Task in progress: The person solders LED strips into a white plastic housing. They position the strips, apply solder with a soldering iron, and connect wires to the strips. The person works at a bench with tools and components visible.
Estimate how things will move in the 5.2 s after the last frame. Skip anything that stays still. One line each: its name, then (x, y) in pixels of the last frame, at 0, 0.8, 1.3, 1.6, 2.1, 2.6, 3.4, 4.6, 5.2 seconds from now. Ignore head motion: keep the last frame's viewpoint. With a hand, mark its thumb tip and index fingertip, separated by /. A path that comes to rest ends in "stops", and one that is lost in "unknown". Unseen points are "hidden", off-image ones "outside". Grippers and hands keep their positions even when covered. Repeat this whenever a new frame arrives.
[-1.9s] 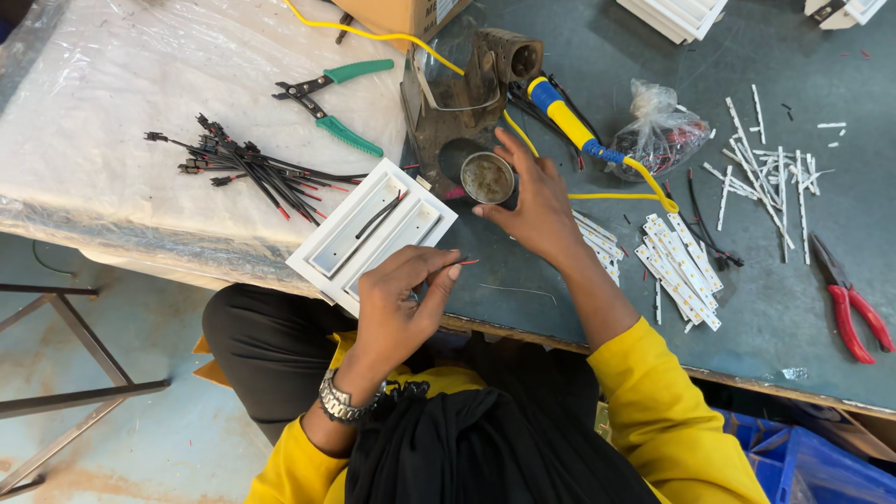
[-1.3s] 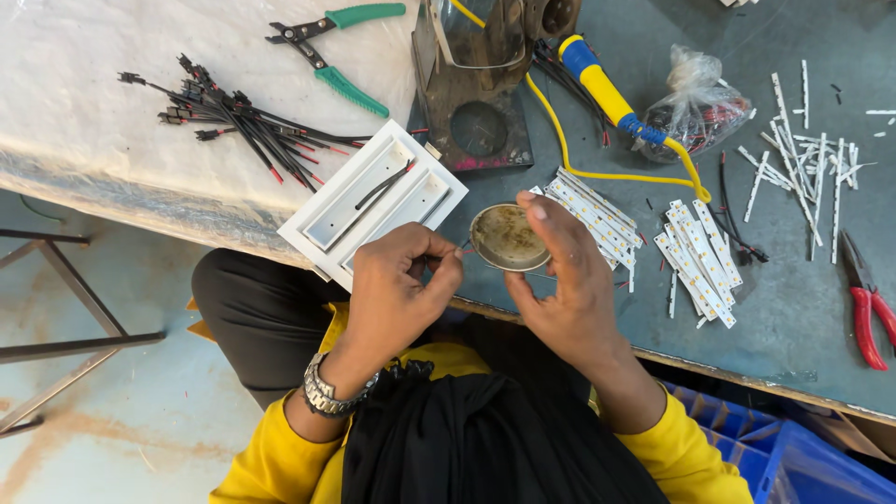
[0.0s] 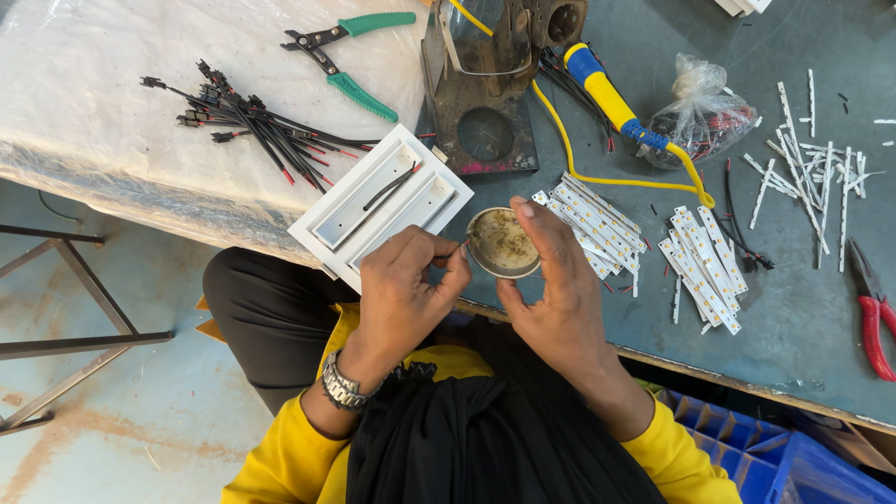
round metal flux tin: (504, 242) (501, 242) (535, 197) (505, 165) stops
black wire with red tip: (456, 251) (459, 248) (455, 261) (451, 290) (402, 260) (402, 256) (390, 259) (328, 286) (284, 306)
white LED strip: hidden hidden hidden hidden hidden hidden hidden (488, 279) (453, 241)
left hand: (460, 249)/(446, 257) (460, 250)/(450, 254) (448, 268)/(443, 269) (446, 294)/(445, 289) (426, 292)/(427, 284) (408, 291)/(408, 283) (400, 299)/(401, 292) (317, 313)/(320, 307) (285, 311)/(286, 297)
right hand: (503, 273)/(524, 205) (500, 271)/(520, 204) (521, 241)/(564, 158) (491, 210)/(539, 110) (568, 246)/(572, 228) (554, 247)/(563, 207) (598, 204)/(603, 185) (504, 294)/(489, 283) (481, 282)/(477, 251)

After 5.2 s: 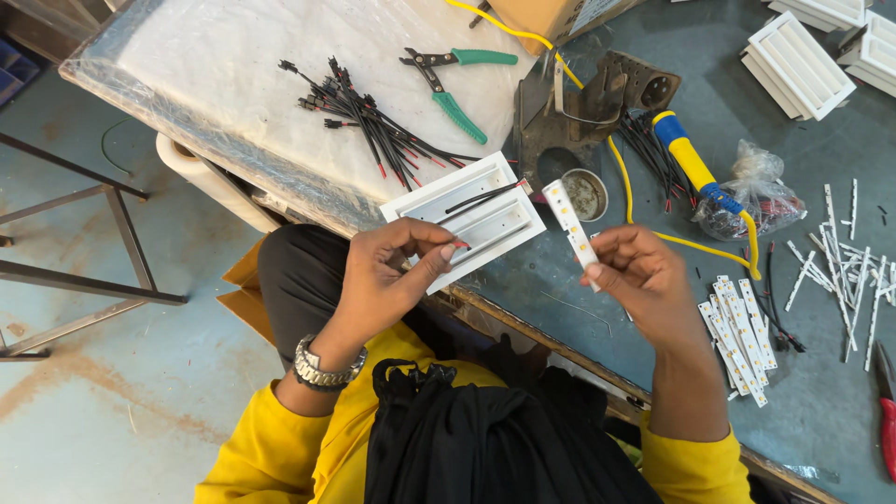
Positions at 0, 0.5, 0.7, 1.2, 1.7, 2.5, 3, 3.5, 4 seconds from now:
white plastic housing: (463, 220) (463, 220) (463, 220) (463, 220) (463, 220) (463, 220) (463, 220) (462, 195) (455, 226)
black wire with red tip: (448, 248) (511, 225) (514, 226) (538, 219) (580, 229) (533, 234) (483, 220) (478, 213) (453, 231)
white LED strip: (573, 232) (598, 248) (604, 250) (602, 243) (631, 255) (615, 247) (525, 231) (509, 202) (487, 250)
left hand: (448, 252)/(450, 242) (512, 231)/(509, 221) (509, 227)/(509, 218) (533, 225)/(533, 218) (577, 231)/(577, 231) (533, 238)/(534, 231) (473, 237)/(473, 233) (492, 239)/(493, 233) (443, 230)/(440, 225)
right hand: (591, 269)/(591, 245) (624, 263)/(617, 236) (631, 263)/(622, 242) (630, 253)/(619, 234) (658, 268)/(648, 249) (643, 255)/(636, 238) (553, 213)/(537, 205) (523, 185)/(518, 163) (512, 234)/(514, 212)

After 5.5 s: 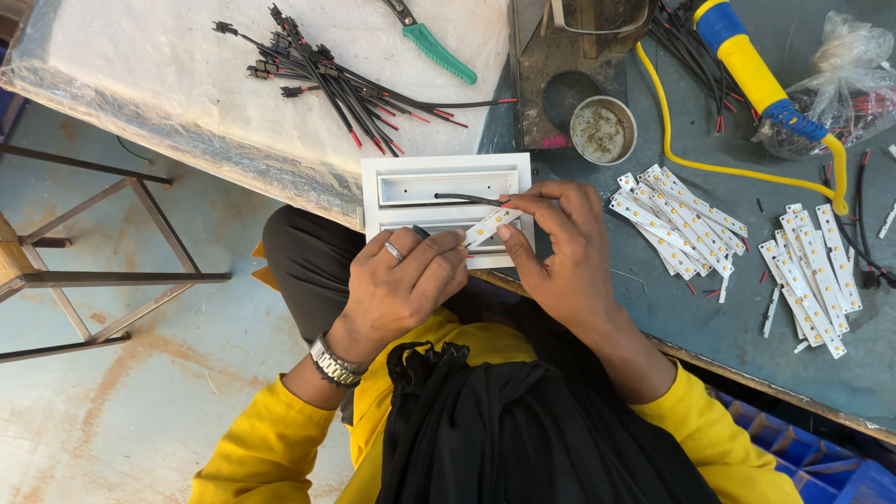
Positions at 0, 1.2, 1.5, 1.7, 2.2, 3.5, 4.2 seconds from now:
black wire with red tip: (421, 234) (419, 240) (417, 240) (417, 240) (418, 240) (429, 261) (403, 271)
white LED strip: (489, 227) (486, 236) (483, 236) (485, 236) (484, 236) (501, 257) (475, 267)
yellow and blue soldering iron: (738, 53) (738, 53) (738, 53) (738, 53) (738, 53) (738, 53) outside
left hand: (460, 252)/(448, 255) (453, 265)/(450, 258) (452, 264)/(447, 262) (455, 263)/(446, 263) (455, 260)/(450, 260) (470, 279)/(460, 288) (444, 288)/(434, 295)
right hand: (501, 228)/(508, 199) (490, 237)/(507, 212) (487, 236)/(503, 214) (488, 236)/(504, 214) (489, 240)/(504, 214) (684, 204)/(746, 144) outside/(883, 168)

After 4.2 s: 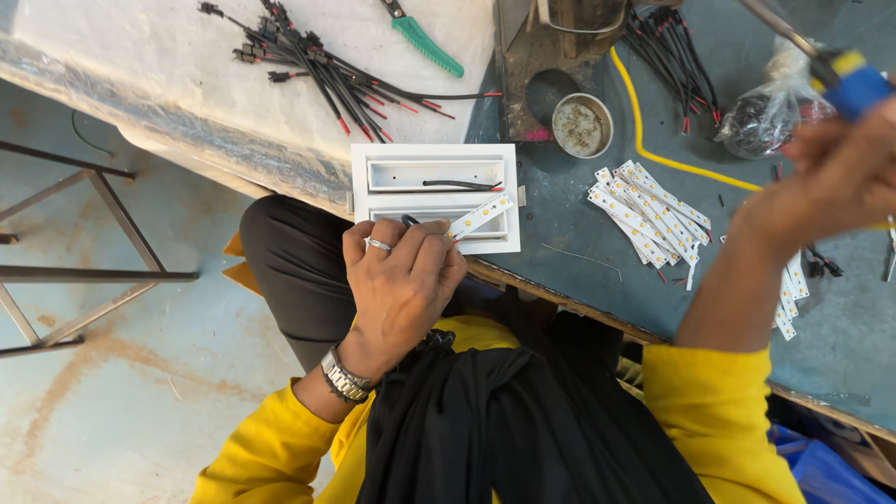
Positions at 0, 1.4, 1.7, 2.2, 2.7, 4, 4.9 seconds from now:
black wire with red tip: (410, 221) (411, 193) (419, 195) (432, 203) (438, 213) (423, 191) (425, 186)
white LED strip: (479, 217) (473, 188) (484, 190) (500, 200) (508, 211) (488, 188) (491, 182)
yellow and blue soldering iron: (854, 87) (693, 270) (659, 262) (659, 265) (686, 263) (654, 241) (661, 234)
left hand: (448, 239)/(441, 243) (449, 211)/(439, 215) (455, 216)/(449, 216) (471, 222)/(464, 227) (476, 231)/(471, 236) (456, 218)/(450, 213) (457, 215)/(450, 207)
right hand: (888, 119)/(826, 136) (671, 253)/(673, 247) (631, 243)/(633, 228) (637, 252)/(638, 236) (682, 255)/(678, 235) (634, 221)/(633, 204) (641, 212)/(642, 203)

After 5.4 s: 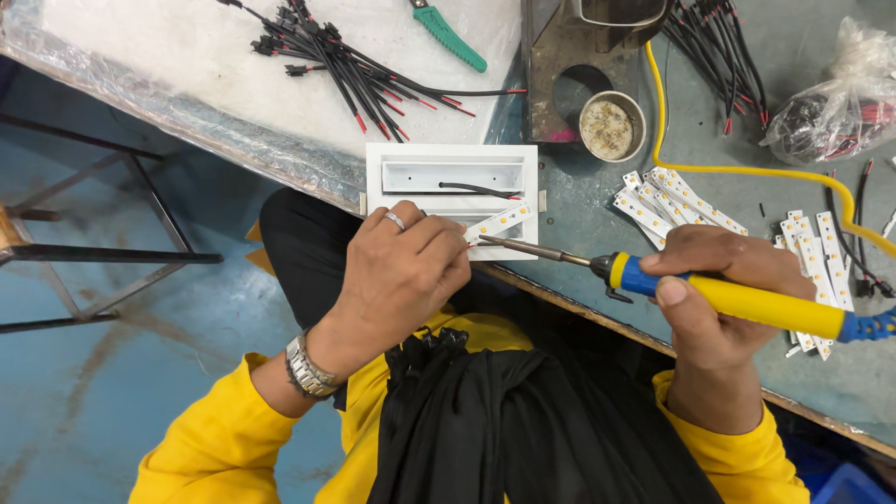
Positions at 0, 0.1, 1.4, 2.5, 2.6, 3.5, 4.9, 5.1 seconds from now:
white LED strip: (497, 223) (499, 224) (512, 234) (512, 234) (512, 234) (506, 236) (424, 327) (471, 321)
yellow and blue soldering iron: (679, 286) (681, 287) (687, 301) (682, 300) (682, 300) (735, 295) (556, 347) (585, 361)
left hand: (460, 250)/(456, 242) (463, 249)/(458, 244) (471, 255)/(467, 257) (473, 252)/(465, 257) (474, 251)/(466, 256) (465, 254)/(459, 259) (411, 319)/(415, 316) (449, 320)/(446, 314)
right hand: (662, 280)/(660, 259) (661, 281)/(661, 262) (660, 288)/(662, 283) (654, 284)/(655, 280) (653, 284)/(654, 280) (720, 286)/(734, 270) (468, 345)/(518, 355) (486, 355)/(561, 367)

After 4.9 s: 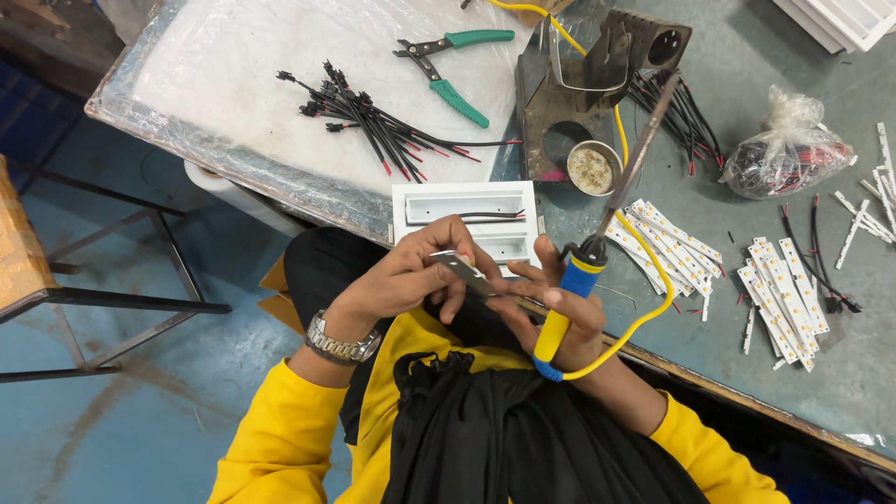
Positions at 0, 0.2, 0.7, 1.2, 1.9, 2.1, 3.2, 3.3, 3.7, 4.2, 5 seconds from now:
white LED strip: (466, 273) (506, 264) (526, 244) (532, 248) (539, 242) (535, 240) (543, 241) (548, 236) stops
yellow and blue soldering iron: (574, 287) (599, 290) (604, 254) (600, 240) (600, 235) (596, 232) (611, 227) (610, 223) stops
left hand: (459, 261)/(460, 262) (489, 261)/(484, 262) (510, 243)/(495, 245) (508, 246)/(506, 241) (516, 245)/(511, 241) (513, 246)/(506, 240) (525, 251)/(516, 250) (529, 249)/(520, 250) (529, 242)/(522, 241) stops
right hand: (499, 301)/(545, 285) (515, 303)/(581, 285) (539, 270)/(584, 251) (545, 256)/(582, 237) (544, 249)/(580, 230) (541, 248)/(578, 229) (554, 247)/(591, 222) (555, 242)/(590, 217) (556, 238)/(594, 211) stops

